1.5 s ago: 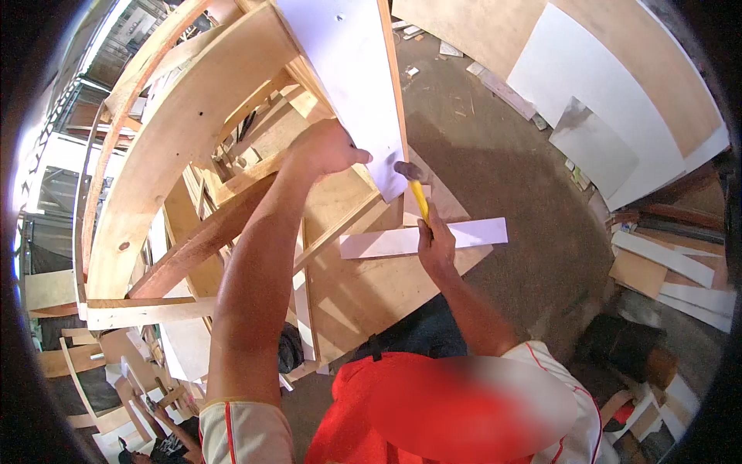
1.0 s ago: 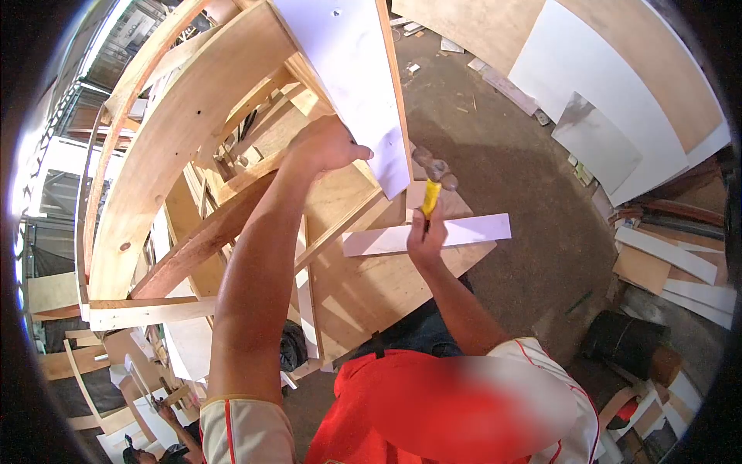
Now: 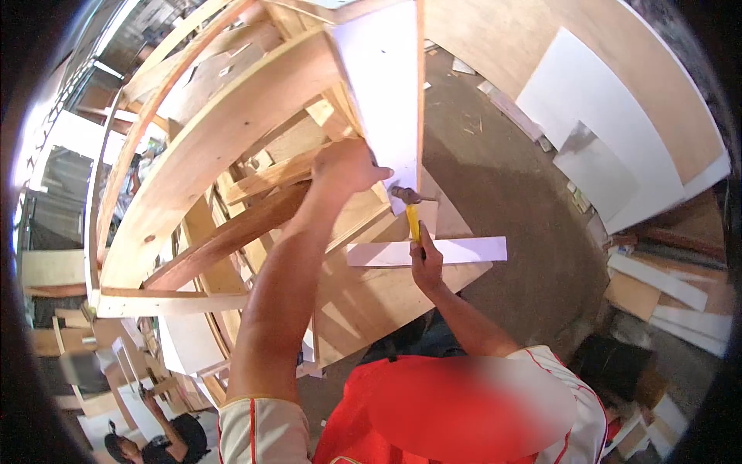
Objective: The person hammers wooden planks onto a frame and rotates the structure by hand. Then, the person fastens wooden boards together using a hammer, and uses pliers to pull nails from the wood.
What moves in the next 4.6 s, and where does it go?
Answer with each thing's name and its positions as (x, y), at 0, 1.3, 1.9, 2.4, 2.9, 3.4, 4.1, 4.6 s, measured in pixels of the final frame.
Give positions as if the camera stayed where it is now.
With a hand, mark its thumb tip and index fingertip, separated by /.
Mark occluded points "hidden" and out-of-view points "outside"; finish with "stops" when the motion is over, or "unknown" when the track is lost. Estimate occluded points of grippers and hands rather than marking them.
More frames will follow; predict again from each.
yellow-handled hammer: (413, 222) (362, 291) (362, 291) (362, 291) hidden hidden hidden hidden
wooden table frame with plank top: (261, 168) (261, 168) (242, 172) (269, 116) (267, 75) (257, 83) (239, 61) (219, 83)
left hand: (388, 174)/(367, 160) (359, 288)/(367, 282) (434, 215)/(416, 207) (492, 141)/(461, 129) (450, 79)/(432, 89) (392, 99)/(380, 150) (471, 224)/(443, 262) (421, 157)/(403, 214)
right hand: (414, 242)/(422, 220) (377, 297)/(367, 287) (439, 228)/(422, 210) (513, 144)/(489, 113) (450, 64)/(420, 40) (347, 10)/outside outside (231, 12)/(224, 29)

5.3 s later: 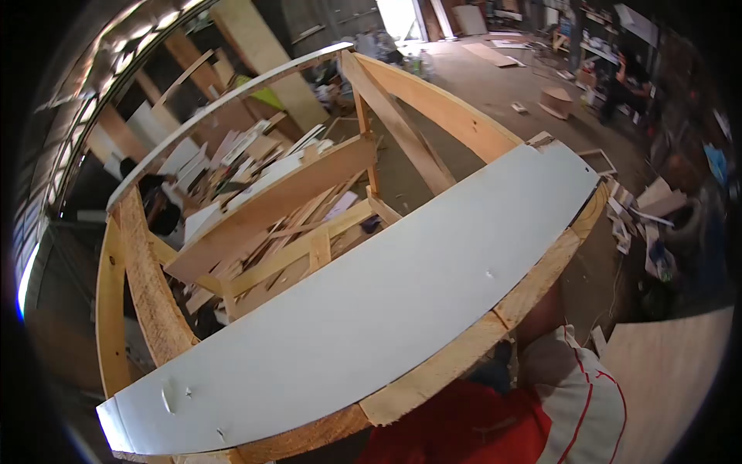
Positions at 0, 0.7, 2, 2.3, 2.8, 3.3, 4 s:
wooden table frame with plank top: (330, 261) (567, 154) (555, 72) (551, 72) (533, 74) (531, 82) (534, 92)
left hand: (165, 392)/(167, 376) (317, 164)/(308, 159) (438, 42)/(427, 49) (462, 37)/(457, 47) (471, 45)/(474, 52) (479, 58)/(483, 65) (488, 65)/(488, 72)
right hand: (535, 196)/(510, 194) (670, 229)/(656, 226) (626, 111)/(620, 117) (615, 94)/(610, 100) (587, 71)/(584, 78) (576, 79)/(573, 86) (577, 94)/(574, 100)

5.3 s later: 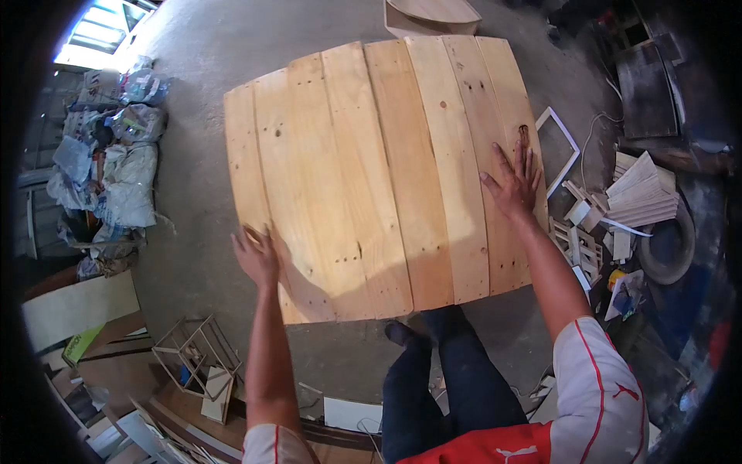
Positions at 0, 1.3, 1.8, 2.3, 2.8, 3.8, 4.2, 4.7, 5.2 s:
wooden table frame with plank top: (377, 186) (379, 165) stops
left hand: (267, 231)/(240, 227) outside outside outside outside outside outside outside outside
right hand: (485, 176)/(497, 145) outside outside outside outside outside outside outside outside

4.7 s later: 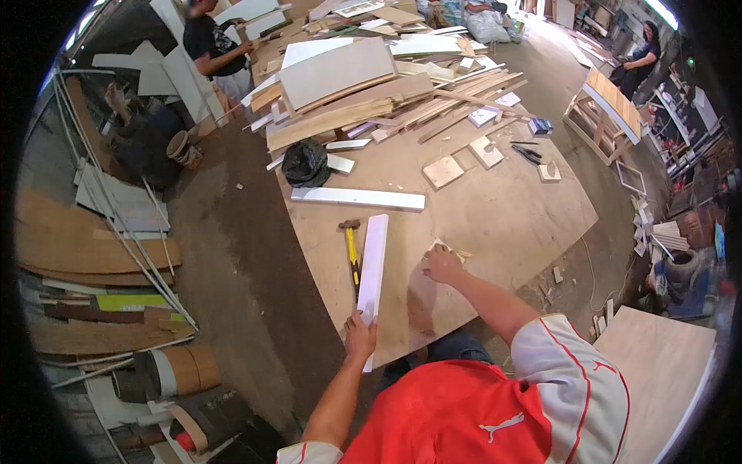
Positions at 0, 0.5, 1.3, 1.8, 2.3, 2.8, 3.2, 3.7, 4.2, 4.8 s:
thin pale lavender-white strip: (371, 284) (375, 276) (403, 294) (420, 266) (408, 244) (406, 245) (401, 228) (393, 202) stops
wooden batten with one white face: (358, 198) (351, 199) (475, 238) (485, 241) (488, 223) (474, 214) (468, 201) (453, 181) stops
left hand: (375, 321)/(358, 311) (385, 314)/(368, 307) (396, 323)/(386, 314) (429, 297)/(412, 286) (428, 276)/(411, 268) (428, 277)/(404, 270) (420, 256)/(398, 248) (413, 216)/(394, 208) (412, 205)/(395, 193) (411, 208)/(395, 199)
right hand: (427, 275)/(428, 256) (403, 212)/(405, 197) (500, 287)/(513, 277) (515, 288)/(526, 277) (537, 250)/(539, 239) (527, 234)/(527, 228) (515, 214)/(519, 225) (500, 192)/(506, 201) (469, 143)/(470, 136) (364, 54)/(360, 33)

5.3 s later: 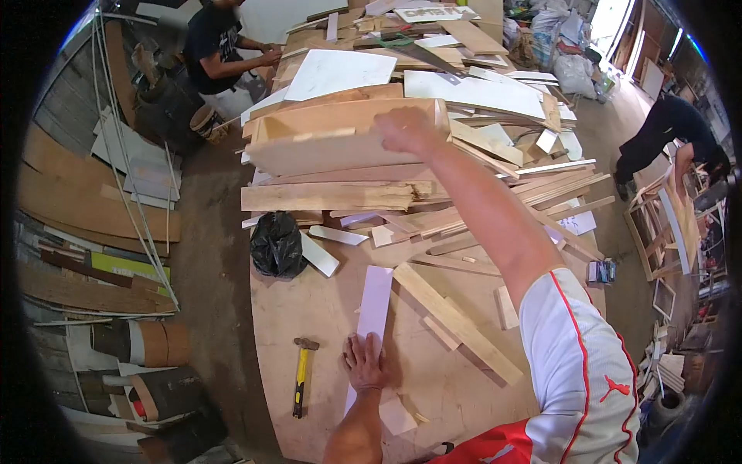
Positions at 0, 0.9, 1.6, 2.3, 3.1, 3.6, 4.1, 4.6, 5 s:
long wooden drawer box: (345, 135) (450, 281) (470, 417) (453, 404) (479, 394) (480, 390) (488, 399) (484, 399) (472, 396)
left hand: (384, 355)/(369, 336) (379, 357)/(368, 336) (368, 396)/(351, 381) (390, 407)/(389, 402) (402, 435)/(397, 408) (396, 420)/(390, 399) (423, 424)/(414, 402) (409, 428)/(401, 411) (397, 421)/(391, 409)
right hand: (388, 141)/(388, 130) (489, 351)/(494, 342) outside (474, 457)/(480, 449) (501, 436)/(509, 424) (497, 433)/(510, 413) (538, 437)/(549, 432) (555, 424)/(571, 407) (543, 422)/(558, 409)

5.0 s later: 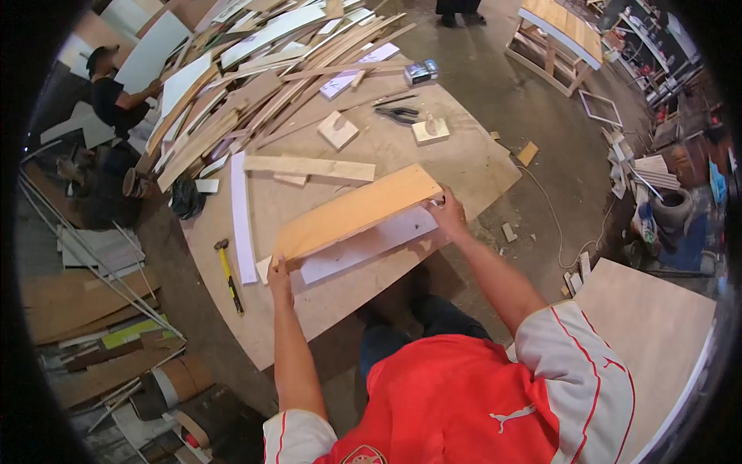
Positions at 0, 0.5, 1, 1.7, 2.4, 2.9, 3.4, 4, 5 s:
long wooden drawer box: (358, 223) (348, 244) (336, 266) (329, 230) (357, 231) (360, 226) (363, 201) (358, 203) (361, 224)
dark-handled pliers: (398, 114) (398, 114) (398, 114) (398, 114) (398, 114) (398, 114) (398, 114) (387, 116) (426, 247)
left hand: (280, 256)/(279, 254) (292, 284)/(288, 283) (262, 281)/(263, 285) (266, 258)/(263, 257) (311, 273)/(283, 272) (321, 274)/(289, 278) (373, 205)/(363, 201) (372, 200)/(364, 201) (397, 237)/(391, 231)
right hand: (422, 203)/(436, 187) (423, 215)/(433, 199) (422, 209)/(438, 191) (409, 199)/(423, 178) (434, 195)/(439, 175) (444, 206)/(441, 196) (405, 131)/(405, 122) (397, 122)/(398, 113) (429, 250)/(430, 252)

